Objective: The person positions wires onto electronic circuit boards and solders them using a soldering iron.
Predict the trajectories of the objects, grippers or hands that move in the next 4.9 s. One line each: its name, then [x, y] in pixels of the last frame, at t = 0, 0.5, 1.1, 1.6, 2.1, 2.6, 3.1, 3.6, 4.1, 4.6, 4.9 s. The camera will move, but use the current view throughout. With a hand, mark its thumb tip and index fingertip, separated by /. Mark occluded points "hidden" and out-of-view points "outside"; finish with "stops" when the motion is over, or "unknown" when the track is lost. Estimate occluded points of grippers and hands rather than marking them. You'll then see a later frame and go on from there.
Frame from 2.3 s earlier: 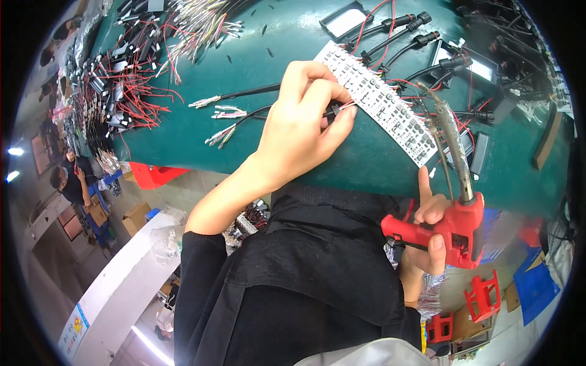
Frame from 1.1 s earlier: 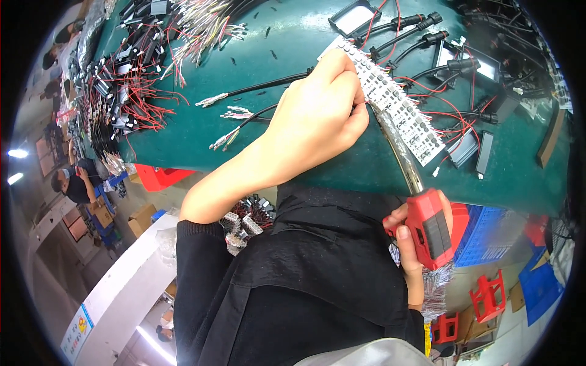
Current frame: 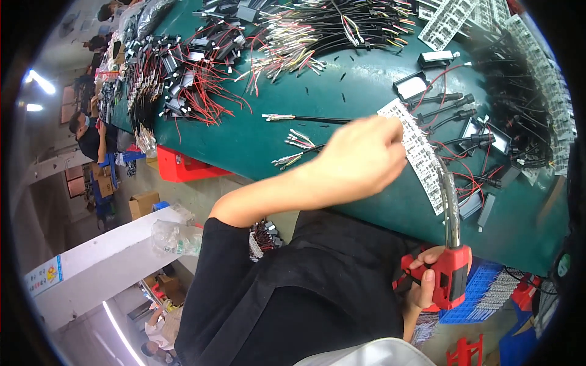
red soldering gun: [451, 265] [450, 274] [476, 253] [454, 258] [443, 252] [447, 268] [441, 261] [449, 268] [446, 267] [438, 258] [438, 256]
black multi-wire cable: [316, 150] [346, 161] stops
black multi-wire cable: hidden [314, 15] [398, 225] [403, 248] [389, 237] [369, 175] [375, 167] [367, 165] [322, 214] [325, 211] [324, 209]
left hand: [394, 153]/[395, 146] outside [360, 221]/[370, 213] [399, 260]/[417, 244] [408, 242]/[409, 238] [401, 159]/[397, 156] [399, 162]/[394, 158] [389, 165]/[404, 160] [382, 164]/[402, 159] stops
right hand: [431, 270]/[462, 241] [429, 278]/[462, 251] [448, 253]/[471, 233] [416, 258]/[466, 233] [406, 253]/[461, 227] [422, 274]/[454, 243] [413, 269]/[448, 236] [423, 273]/[458, 243] [421, 272]/[456, 242] [413, 265]/[448, 234] [413, 264]/[448, 234]

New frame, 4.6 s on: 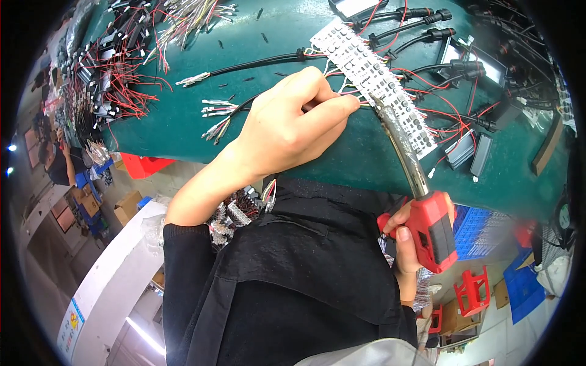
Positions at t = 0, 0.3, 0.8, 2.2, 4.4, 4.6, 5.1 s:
red soldering gun: [428, 218] [427, 215] [431, 221] [428, 217] [426, 225] [426, 223] [455, 235]
black multi-wire cable: [271, 185] [271, 183] hidden [289, 182] [322, 178] stops
right hand: [398, 229]/[437, 187] [396, 227]/[437, 187] [399, 231]/[437, 190] [400, 230]/[438, 189] [400, 228]/[437, 195] [397, 230]/[436, 196] [426, 246]/[449, 203]

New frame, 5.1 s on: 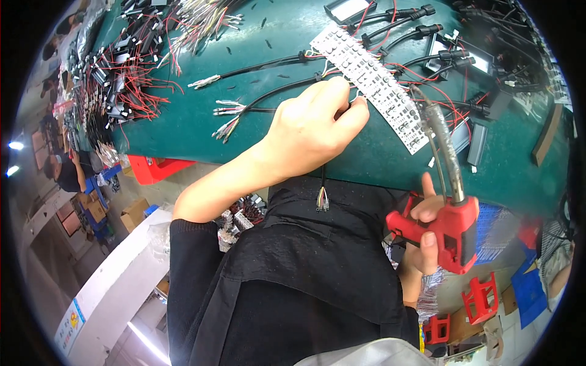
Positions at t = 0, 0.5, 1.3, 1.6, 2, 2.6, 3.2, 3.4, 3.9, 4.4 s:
red soldering gun: [455, 224] [458, 207] [424, 214] [427, 216] [439, 219] [453, 221] [464, 210] [459, 212] [446, 210] [434, 215]
black multi-wire cable: [323, 172] [290, 177] [280, 166] [289, 161] [289, 159] [287, 133] stops
black multi-wire cable: hidden hidden hidden hidden hidden hidden [378, 166] [385, 189] [365, 198] [363, 183]
left hand: [348, 111]/[365, 102] [350, 108]/[366, 94] [351, 107]/[372, 100] [353, 107]/[372, 101] [350, 107]/[369, 97] outside [357, 164]/[370, 155] [364, 188]/[381, 178] [385, 201]/[393, 195] [385, 173]/[383, 170]
right hand: [427, 235]/[448, 194] [437, 220]/[459, 166] [396, 225]/[433, 188] [402, 227]/[437, 190] [410, 228]/[446, 188] [428, 230]/[460, 191] [415, 216]/[459, 181] [405, 210]/[469, 181] [395, 208]/[466, 179] [396, 214]/[447, 191]

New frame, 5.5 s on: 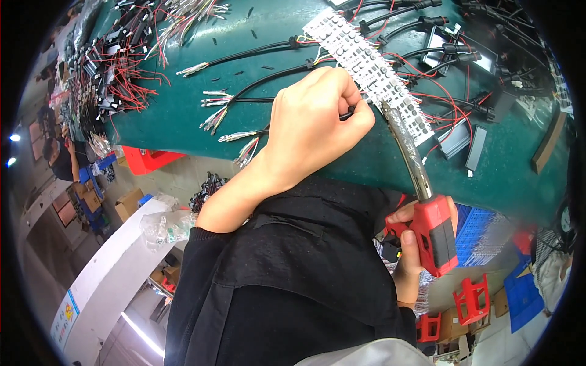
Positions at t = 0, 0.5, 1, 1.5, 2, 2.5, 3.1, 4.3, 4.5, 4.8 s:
red soldering gun: [431, 222] [435, 227] [430, 225] [431, 224] [444, 231] [467, 210] [440, 231] [424, 226] [437, 236] [440, 236]
black multi-wire cable: hidden [265, 131] [271, 135] [273, 137] [273, 136] [259, 125] [287, 186] [294, 189] stops
right hand: [401, 231]/[438, 190] [407, 237]/[442, 199] [404, 234]/[439, 198] [406, 232]/[440, 194] [419, 240]/[452, 197] [449, 234]/[478, 165] [417, 247]/[453, 199] [402, 236]/[437, 203] [411, 243]/[449, 206] [416, 246]/[455, 206]

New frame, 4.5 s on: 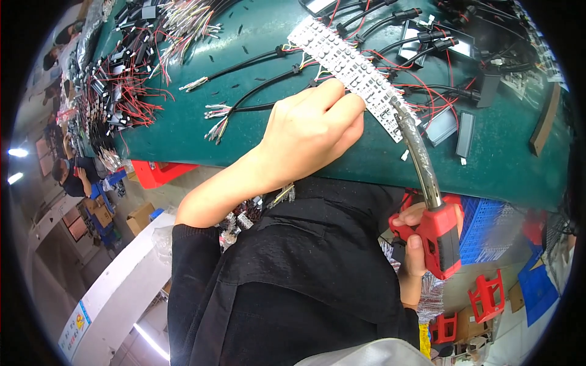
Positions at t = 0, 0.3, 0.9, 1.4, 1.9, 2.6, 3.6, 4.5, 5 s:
red soldering gun: [438, 229] [441, 229] [442, 226] [434, 222] [422, 213] [442, 230] [559, 160] stops
black multi-wire cable: [289, 188] [291, 191] [335, 114] [303, 180] [295, 182] [288, 184] [221, 135] stops
left hand: [355, 110]/[359, 108] [356, 111]/[359, 109] [345, 109]/[346, 102] [350, 104]/[341, 99] [345, 104]/[339, 100] [356, 104]/[346, 99] [297, 118]/[311, 110] [288, 122]/[296, 106] [289, 130]/[306, 113]
right hand: [409, 236]/[446, 197] [414, 239]/[452, 196] [412, 239]/[450, 192] [406, 234]/[441, 191] [399, 225]/[432, 183] [411, 235]/[453, 193] unknown

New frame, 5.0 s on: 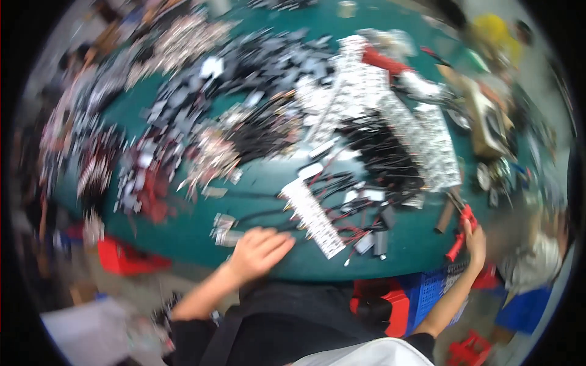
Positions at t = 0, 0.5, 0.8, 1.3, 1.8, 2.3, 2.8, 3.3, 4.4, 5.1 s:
red soldering gun: [467, 220] [473, 218] [501, 294] [484, 360] [399, 290] [376, 285] [372, 282] [357, 288] [358, 297] [361, 296]
black multi-wire cable: hidden hidden [263, 116] [232, 91] [319, 263] [329, 289] [324, 289] [318, 288] [262, 247] [263, 246]
left hand: [277, 249]/[289, 239] [254, 137]/[258, 134] [262, 115]/[258, 112] [251, 55]/[248, 60] [328, 267]/[334, 261] [338, 287]/[343, 285] [333, 290]/[334, 287] [324, 283]/[326, 281] [309, 237]/[306, 238] [310, 237]/[308, 238]
right hand: [473, 217]/[477, 224] [477, 216]/[475, 219] [501, 274]/[509, 260] [486, 350]/[507, 329] [369, 292]/[400, 273] [344, 290]/[394, 265] [342, 288]/[388, 261] [327, 296]/[368, 271] [344, 311]/[361, 281] [348, 312]/[370, 282]

